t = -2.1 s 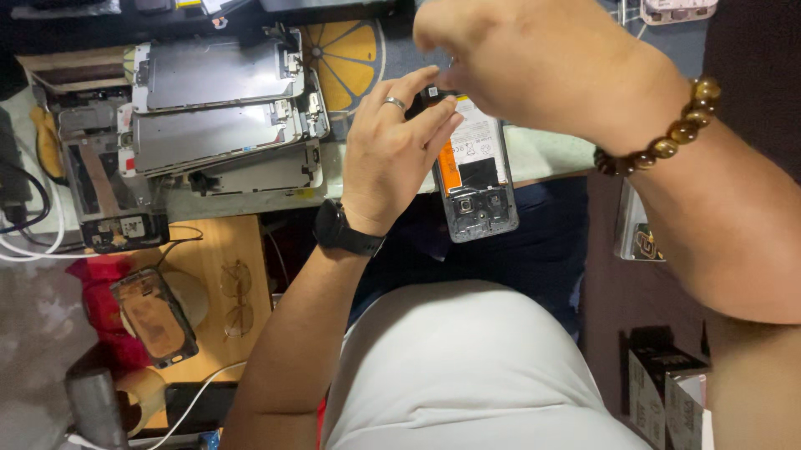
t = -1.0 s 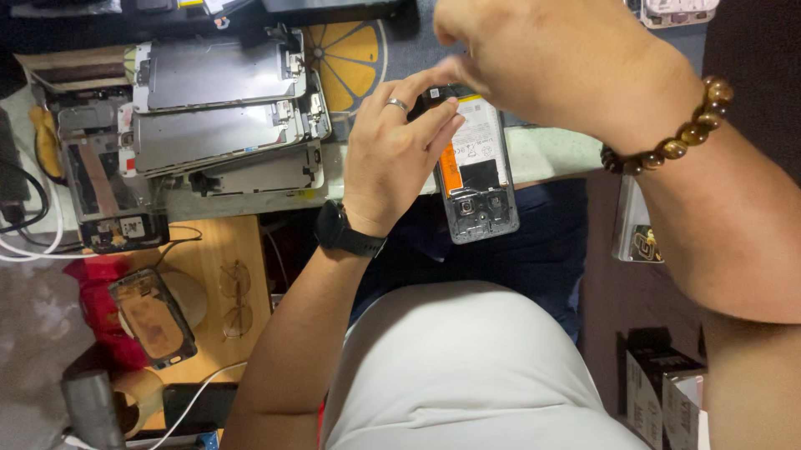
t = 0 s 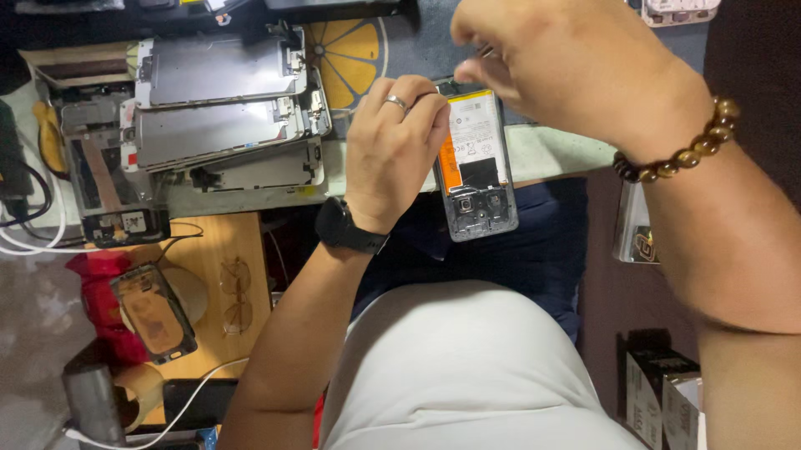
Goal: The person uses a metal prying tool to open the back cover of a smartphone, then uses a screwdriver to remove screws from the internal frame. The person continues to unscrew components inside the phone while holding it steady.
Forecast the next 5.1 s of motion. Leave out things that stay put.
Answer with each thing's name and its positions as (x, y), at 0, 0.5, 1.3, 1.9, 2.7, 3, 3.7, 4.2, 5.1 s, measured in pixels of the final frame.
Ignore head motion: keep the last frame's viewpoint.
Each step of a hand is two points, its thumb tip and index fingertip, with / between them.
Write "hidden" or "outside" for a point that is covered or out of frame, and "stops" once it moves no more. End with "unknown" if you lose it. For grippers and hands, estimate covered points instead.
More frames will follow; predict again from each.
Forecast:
silver precision screwdriver with red cap: (486, 51) (536, 73) (526, 110) (544, 83) (533, 68) (521, 62) (494, 49) (481, 59) (515, 69)
left hand: (444, 111)/(440, 108) (445, 96)/(438, 82) (461, 101)/(461, 92) (466, 133)/(459, 100) unknown
right hand: (469, 74)/(474, 50) (527, 80)/(538, 78) (513, 114)/(530, 102) (540, 81)/(551, 80) (513, 67)/(521, 65) (476, 67)/(483, 53) (471, 63)/(480, 45) (474, 66)/(475, 52) (501, 75)/(506, 64)

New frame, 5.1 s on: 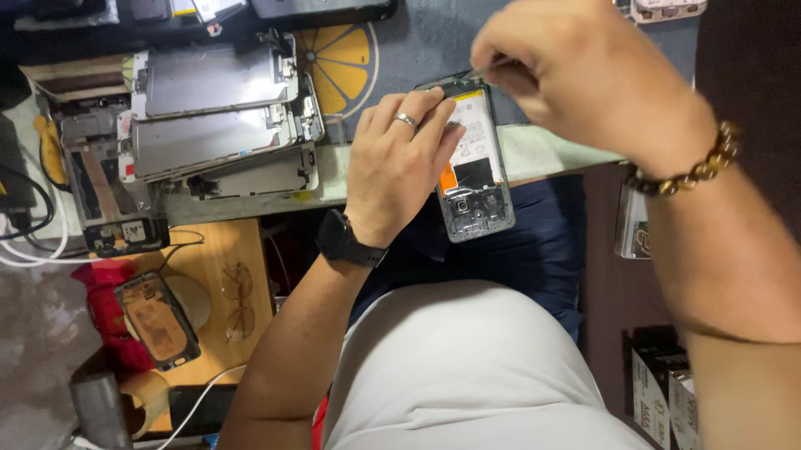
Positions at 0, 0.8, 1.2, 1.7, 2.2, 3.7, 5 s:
opened smartphone with exposed battery: (468, 157) (471, 156) (472, 156) (472, 154) (474, 156) (473, 155) (490, 151)
silver precision screwdriver with red cap: (503, 65) (529, 106) (520, 110) (557, 82) (547, 72) (486, 44) (494, 54)
left hand: (458, 127)/(449, 98) (448, 105)/(447, 96) (457, 112)/(460, 98) (464, 134)/(453, 93) (464, 139)/(452, 98) (462, 137)/(447, 96) (458, 130)/(442, 112)
right hand: (489, 71)/(494, 60) (520, 106)/(532, 96) (509, 107)/(518, 99) (547, 80)/(557, 81) (531, 69)/(537, 71) (486, 58)/(473, 35) (481, 73)/(487, 48)

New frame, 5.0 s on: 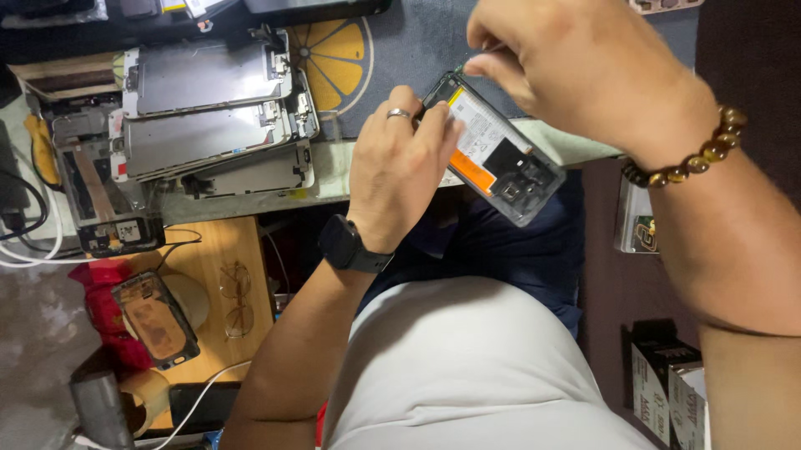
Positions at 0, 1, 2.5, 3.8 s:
opened smartphone with exposed battery: (489, 149) (492, 149) (491, 149) (493, 133)
silver precision screwdriver with red cap: (493, 50) (525, 107) (467, 65) (451, 58)
left hand: (458, 128)/(441, 110) (455, 108)/(456, 89) (464, 189)/(453, 115) (476, 168)/(435, 110)
right hand: (480, 69)/(486, 44) (516, 111)/(528, 100) (460, 67)/(455, 57) (440, 58)/(443, 35)

